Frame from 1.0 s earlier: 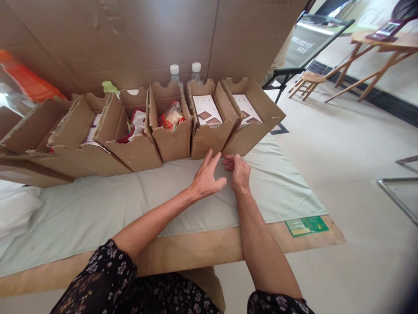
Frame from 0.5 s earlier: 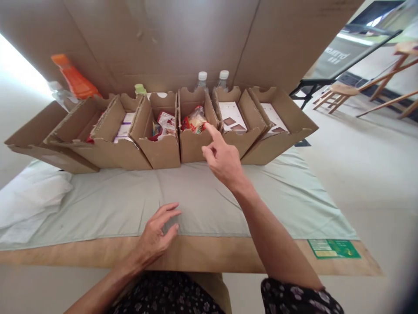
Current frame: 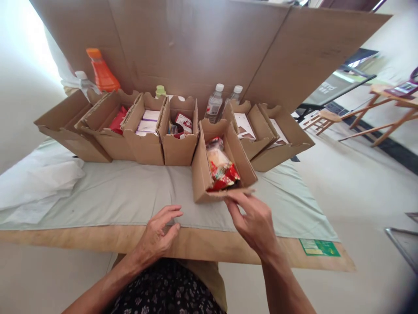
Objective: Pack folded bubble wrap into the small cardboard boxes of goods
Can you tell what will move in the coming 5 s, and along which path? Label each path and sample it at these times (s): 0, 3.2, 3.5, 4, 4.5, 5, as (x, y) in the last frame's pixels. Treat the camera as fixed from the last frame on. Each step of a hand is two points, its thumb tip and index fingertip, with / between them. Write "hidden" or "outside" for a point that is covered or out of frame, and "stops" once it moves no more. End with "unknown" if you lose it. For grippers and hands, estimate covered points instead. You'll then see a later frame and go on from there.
bubble wrap sheet: hidden (51, 174) (63, 184) (162, 230) (140, 215) (141, 209)
left hand: (175, 222)/(183, 215) (34, 174)/(36, 169) (28, 176)/(31, 177) (157, 231)/(157, 228) (131, 253)/(138, 249) (126, 247)/(131, 241)
right hand: (230, 198)/(224, 198) (222, 216)/(234, 203) (222, 218)/(231, 206) (176, 211)/(177, 205) (153, 194)/(158, 172) (155, 241)/(144, 239)

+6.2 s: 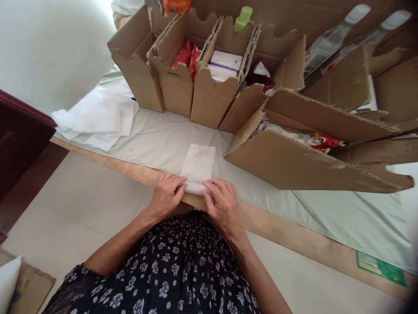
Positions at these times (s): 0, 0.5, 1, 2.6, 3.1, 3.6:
cardboard box with red and clear snack bag: (304, 147) (304, 147) (304, 147) (304, 147) (315, 147) (328, 147)
bubble wrap sheet: (197, 170) (198, 177) (198, 183) hidden (327, 170) (351, 169)
left hand: (183, 183)/(188, 180) (185, 185)/(190, 181) (185, 180)/(190, 174) (277, 160)/(320, 139) (278, 152)/(301, 151) (253, 153)/(260, 117)

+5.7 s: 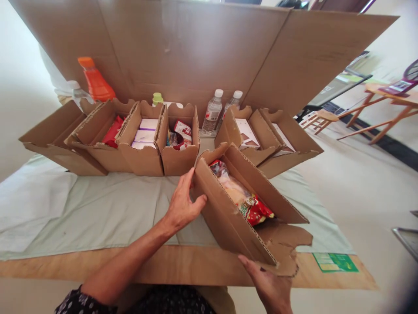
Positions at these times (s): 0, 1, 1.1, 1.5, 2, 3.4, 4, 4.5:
cardboard box with red and clear snack bag: (247, 209) (221, 164) (219, 156) (214, 146) (214, 125) stops
cardboard box with maroon and white pouch: (179, 140) (179, 140) (179, 140) (179, 140) (179, 140) (238, 175) (229, 173) (229, 173)
left hand: (202, 196)/(195, 167) (205, 196)/(202, 179) (202, 186)/(201, 173) (204, 179)/(204, 177) (204, 201)/(207, 192) (193, 207)/(186, 177) (52, 202)/(35, 197) (133, 242)/(138, 238)
right hand: (237, 252)/(268, 237) (223, 212)/(238, 192) (222, 202)/(235, 180) (222, 189)/(229, 165) (214, 181)/(212, 164) (246, 201)/(252, 196) unknown

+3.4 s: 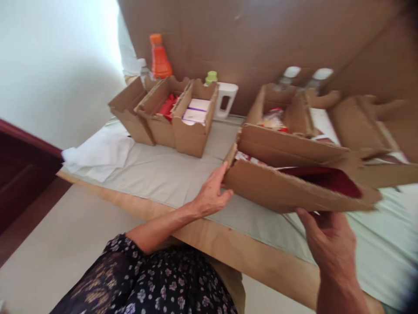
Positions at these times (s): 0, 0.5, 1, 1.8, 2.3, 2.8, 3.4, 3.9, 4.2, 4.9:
cardboard box with maroon and white pouch: (294, 174) (281, 171) stops
bubble wrap sheet: hidden hidden (182, 181) (213, 238) (209, 224) (207, 224) (212, 222) (211, 218) (213, 214) (199, 205)
left hand: (229, 193)/(227, 163) (120, 158)/(111, 151) (170, 203)/(175, 202) (196, 222)/(198, 199) (185, 196)/(183, 182) (192, 230)/(200, 214) (176, 232)/(182, 228) (182, 211)/(183, 210) (186, 201)/(186, 191) (187, 180)/(192, 171)

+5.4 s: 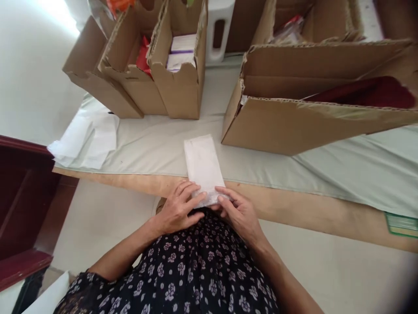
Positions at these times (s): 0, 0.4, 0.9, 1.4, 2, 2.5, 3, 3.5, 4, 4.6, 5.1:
cardboard box with maroon and white pouch: (310, 100) (310, 100) (310, 100) (310, 100) (310, 100) (310, 100) (310, 100) (310, 100) (310, 100) (361, 74) (221, 140)
bubble wrap sheet: (204, 169) (204, 165) (208, 170) (210, 165) (229, 200) (302, 154) outside (285, 120) (313, 113) stops
left hand: (200, 209)/(205, 196) (196, 185)/(200, 174) (196, 192)/(199, 180) (195, 172)/(194, 165) (223, 208)/(234, 195) (248, 129)/(276, 85) (241, 125)/(272, 111) (242, 126)/(269, 116) (241, 133)/(231, 92) (233, 147)/(214, 101) (190, 190)/(173, 167)
right hand: (217, 198)/(212, 189) (228, 198)/(226, 184) (218, 189)/(209, 187) (216, 180)/(211, 173) (227, 218)/(227, 179) unknown

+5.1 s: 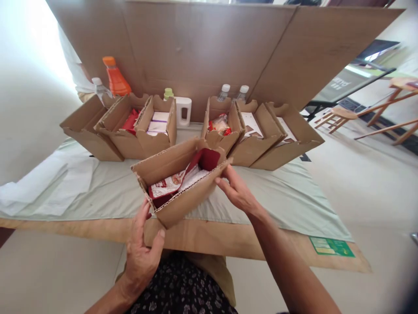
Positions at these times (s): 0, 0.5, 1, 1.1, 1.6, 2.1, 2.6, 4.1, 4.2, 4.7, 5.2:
cardboard box with red and clear snack bag: (222, 125) (222, 125) (222, 125) (222, 125) (225, 125) (224, 135) (224, 123) stops
cardboard box with maroon and white pouch: (183, 181) (177, 170) (184, 161) (186, 159) (186, 158) (191, 135) (192, 119) stops
cardboard box with white and purple packs: (157, 125) (157, 125) (157, 125) (157, 125) (157, 125) (157, 125) (157, 125) (221, 170) (222, 167) (229, 163) (229, 163)
left hand: (160, 226)/(146, 203) (171, 236)/(166, 211) (184, 228)/(185, 203) (187, 228)/(188, 201) (186, 220)/(187, 196) (196, 181)/(198, 160) (176, 195)/(180, 181) (183, 189)/(180, 177) (186, 183)/(184, 169) (159, 187)/(160, 175) (72, 166)/(66, 157)
right hand: (217, 177)/(213, 168) (202, 152)/(201, 140) (209, 158)/(202, 149) (207, 161)/(201, 154) (225, 140)/(218, 139) (225, 151)/(219, 148) (196, 148)/(187, 142) (232, 192)/(238, 190) (234, 187)/(241, 185) (225, 199)/(235, 187) (225, 200)/(229, 189)

